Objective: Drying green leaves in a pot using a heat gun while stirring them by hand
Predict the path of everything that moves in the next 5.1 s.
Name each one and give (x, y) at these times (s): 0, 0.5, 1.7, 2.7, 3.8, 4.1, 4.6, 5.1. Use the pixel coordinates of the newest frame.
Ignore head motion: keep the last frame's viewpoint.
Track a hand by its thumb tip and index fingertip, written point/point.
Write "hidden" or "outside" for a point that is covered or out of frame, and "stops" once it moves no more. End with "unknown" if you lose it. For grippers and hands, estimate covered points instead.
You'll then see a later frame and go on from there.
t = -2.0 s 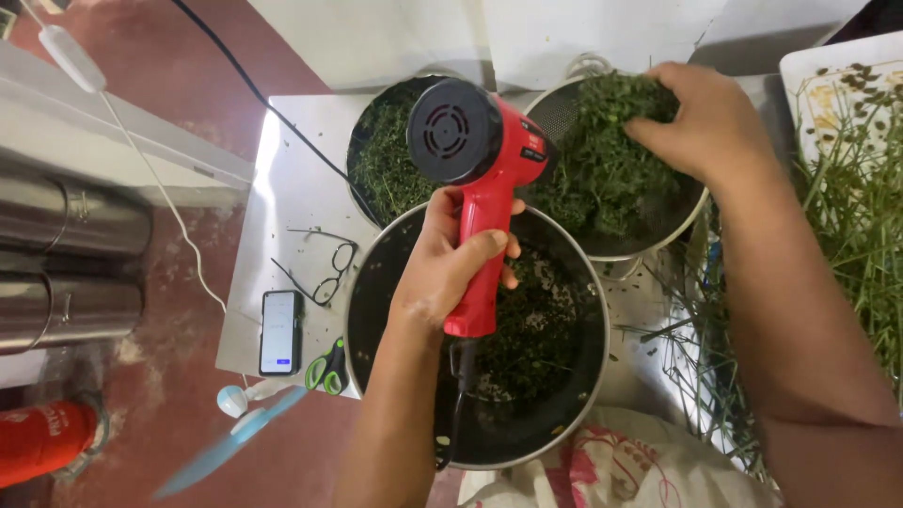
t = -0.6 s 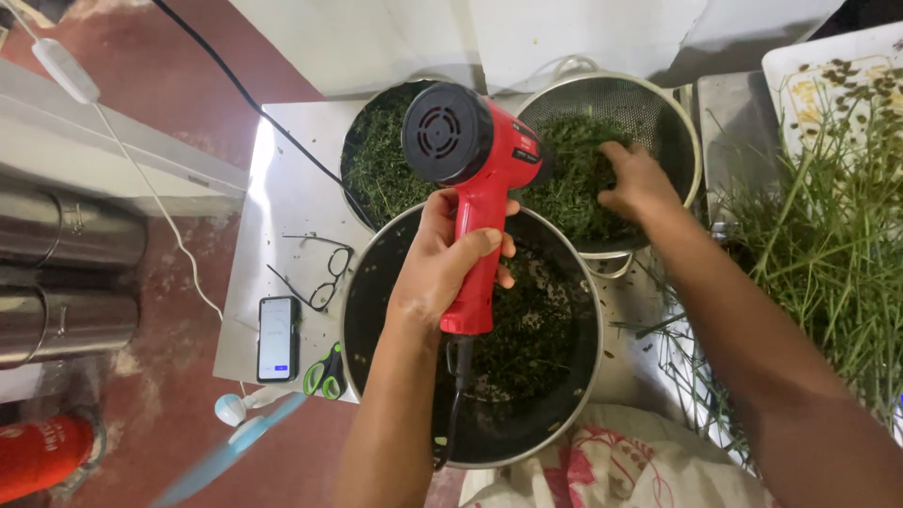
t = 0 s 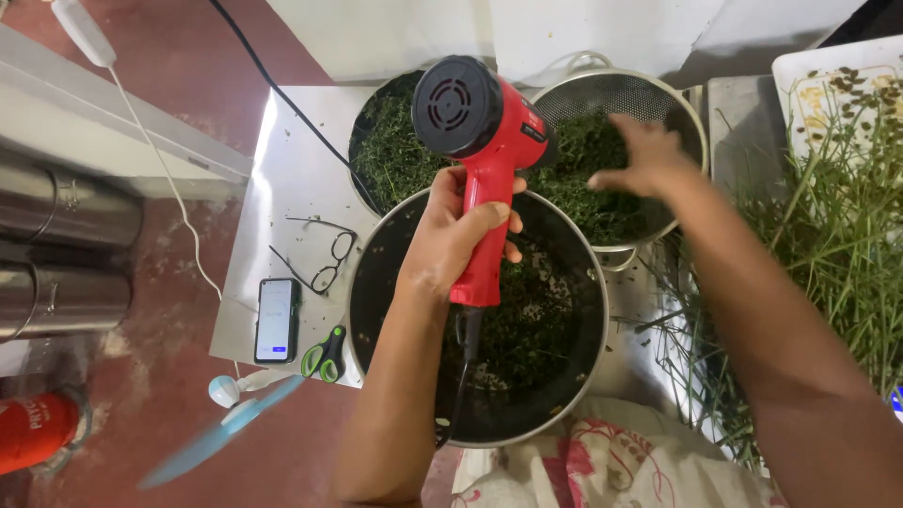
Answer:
bunch of green leaves: (590, 176) (595, 171) (636, 107) (613, 164) (614, 131) (603, 162) (606, 159) (616, 139)
right hand: (589, 185)/(614, 109) (626, 137)/(615, 113) outside (658, 126)/(651, 95) (659, 82)/(662, 51) (566, 200)/(554, 163) (653, 110)/(660, 105) (656, 76)/(669, 30)

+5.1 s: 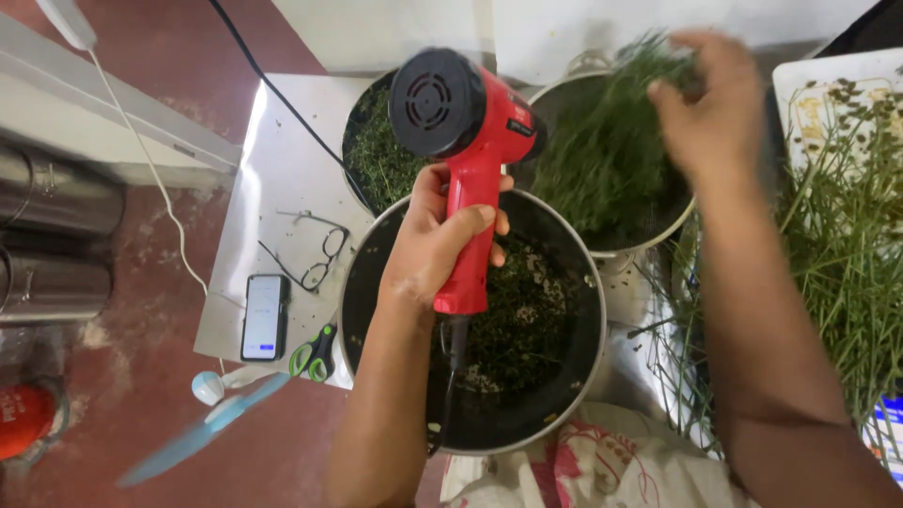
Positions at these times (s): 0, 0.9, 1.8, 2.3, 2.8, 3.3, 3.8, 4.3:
bunch of green leaves: (614, 148) (620, 147) (587, 169) (643, 120) (610, 150) (589, 162) (643, 113) (602, 163)
right hand: (656, 86)/(671, 40) (664, 108)/(662, 63) (606, 178)/(614, 147) (703, 72)/(709, 21) (654, 75)/(667, 39) (615, 185)/(611, 153) (702, 78)/(704, 38) (576, 201)/(561, 161)

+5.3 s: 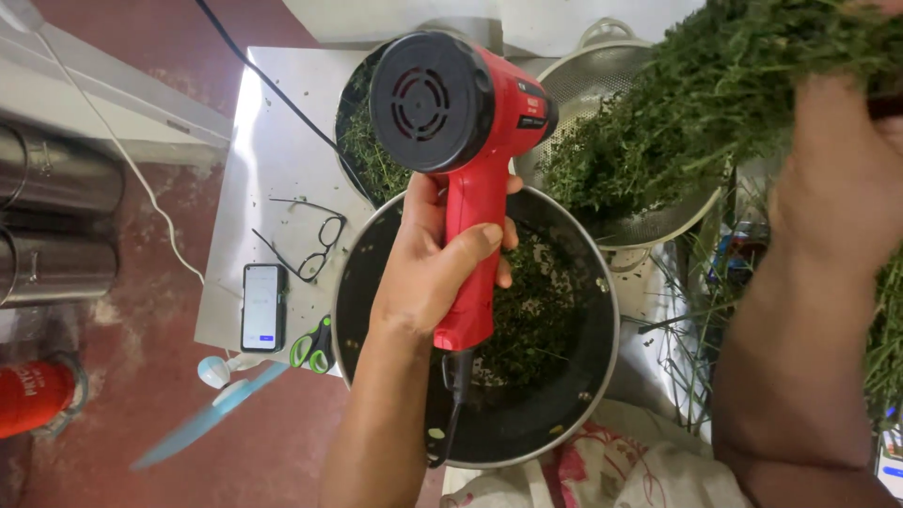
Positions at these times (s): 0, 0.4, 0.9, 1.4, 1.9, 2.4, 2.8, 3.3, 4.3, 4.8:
red heat gun: (477, 148) (479, 148) (479, 148) (479, 150) (484, 148) (481, 150) (504, 156) (489, 150) (507, 158) (504, 160)
bunch of green leaves: (677, 113) (612, 146) (620, 149) (624, 125) (600, 152) (643, 121) (607, 151) (630, 132) (618, 151) (613, 151)
left hand: (497, 231)/(474, 170) (499, 229)/(477, 176) (494, 229)/(475, 173) (497, 229)/(477, 168) (499, 226)/(479, 166) (498, 229)/(478, 167) (512, 239)/(496, 180) (499, 237)/(489, 169) (513, 239)/(501, 179) (512, 240)/(496, 185)
right hand: (827, 60)/(867, 26) (593, 167)/(606, 139) (683, 106)/(679, 83) (673, 69)/(698, 57) (583, 195)/(590, 138) (725, 90)/(726, 62) (589, 176)/(612, 115) (664, 129)/(676, 90) (631, 192)/(632, 202) (614, 172)/(629, 130)

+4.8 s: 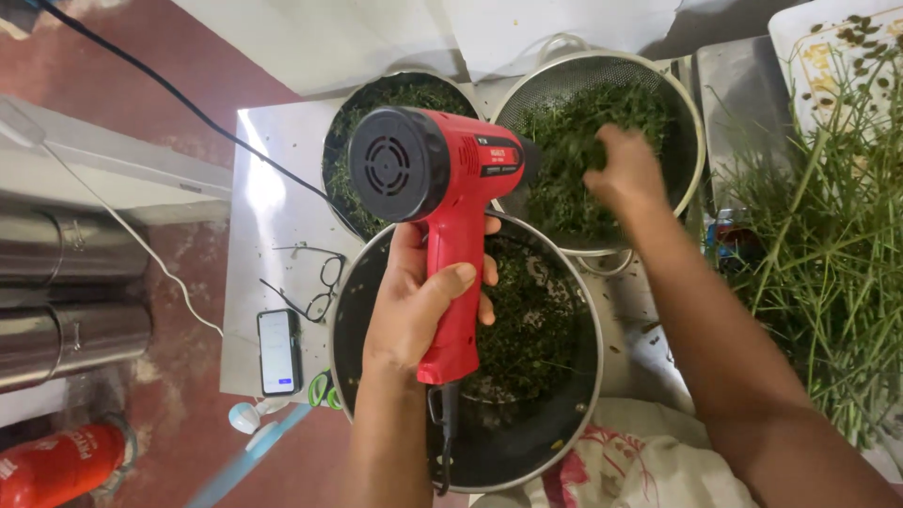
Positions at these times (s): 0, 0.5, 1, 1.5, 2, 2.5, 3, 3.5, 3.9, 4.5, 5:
red heat gun: (454, 196) (454, 195) (480, 197) (471, 195) (452, 194) (451, 192) (445, 193) (449, 192) (454, 196) (449, 194) (440, 194)
bunch of green leaves: (586, 158) (610, 140) (585, 162) (585, 162) (575, 168) (581, 169) (571, 174) (619, 145) (571, 173) (597, 151) (589, 160)
left hand: (472, 270)/(454, 219) (470, 268)/(455, 212) (491, 277)/(481, 220) (487, 270)/(471, 215) (470, 268)/(452, 214) (470, 269)/(452, 216) (463, 267)/(446, 214) (467, 270)/(449, 215) (471, 276)/(455, 218) (466, 273)/(447, 220) (459, 270)/(442, 221)
right hand: (588, 179)/(596, 136) (650, 116)/(654, 82) (656, 151)/(648, 145) (644, 154)/(642, 146) (602, 152)/(592, 118) (639, 143)/(629, 106) (598, 174)/(594, 132) (650, 83)/(695, 51) (591, 174)/(603, 130) (623, 108)/(619, 84) (615, 92)/(607, 75)

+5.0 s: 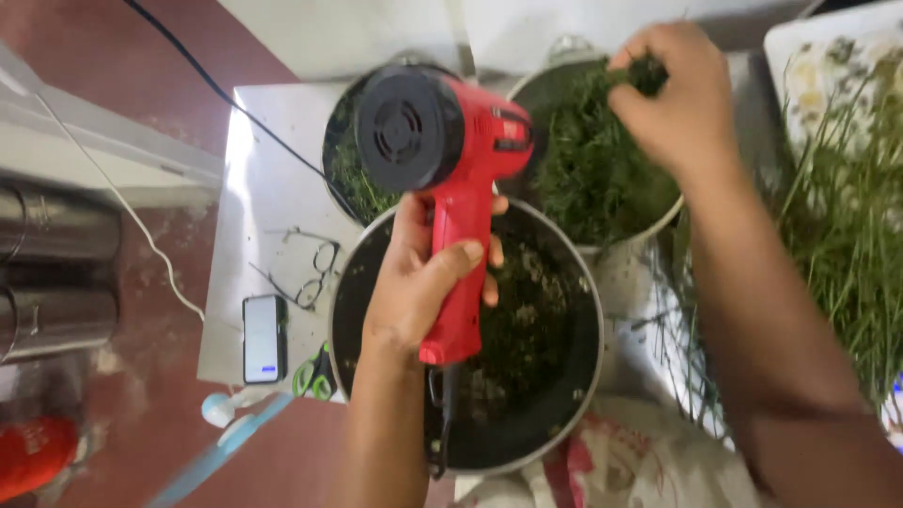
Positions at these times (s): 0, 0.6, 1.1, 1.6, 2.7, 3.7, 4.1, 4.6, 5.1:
bunch of green leaves: (600, 152) (583, 152) (598, 128) (623, 113) (618, 132) (612, 111) (604, 125) (583, 167) (589, 155)
right hand: (627, 88)/(621, 71) (596, 143)/(609, 105) (645, 94)/(637, 64) (679, 38)/outside (693, 59)/outside (658, 43)/outside (647, 75)/(676, 9) (586, 197)/(603, 159) (626, 112)/(640, 84)

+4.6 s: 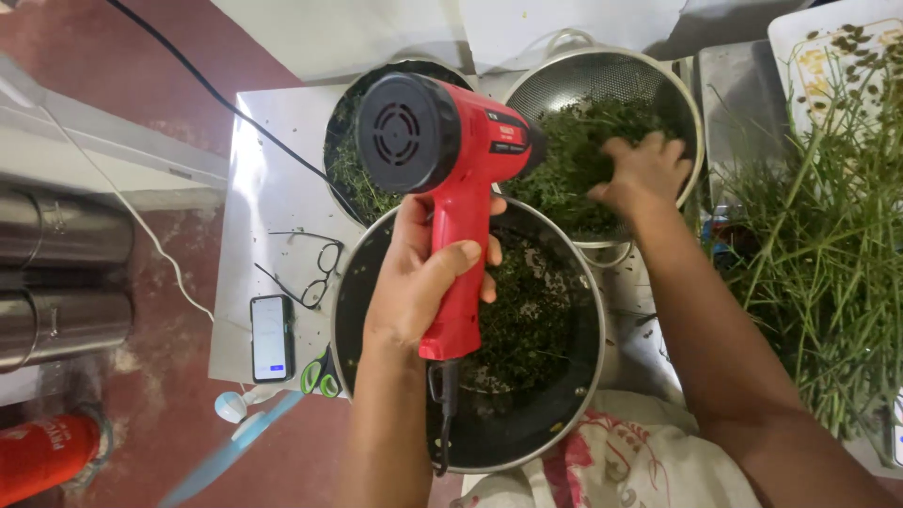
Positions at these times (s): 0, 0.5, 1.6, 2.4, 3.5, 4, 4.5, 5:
red heat gun: (461, 169) (457, 170) (458, 170) (459, 171) (454, 170) (425, 196) (337, 348) (378, 342)
left hand: (476, 248)/(460, 197) (473, 247)/(455, 195) (475, 245)/(456, 199) (475, 246)/(459, 192) (463, 245)/(458, 190) (444, 282)/(429, 197) (340, 413)/(382, 354) (403, 395)/(424, 385)
right hand: (588, 192)/(606, 154) (627, 106)/(642, 78) (560, 193)/(544, 115) (597, 136)/(608, 109) (637, 190)/(625, 175) (615, 200)/(607, 199) (513, 305)/(503, 301) (529, 293)/(518, 288)

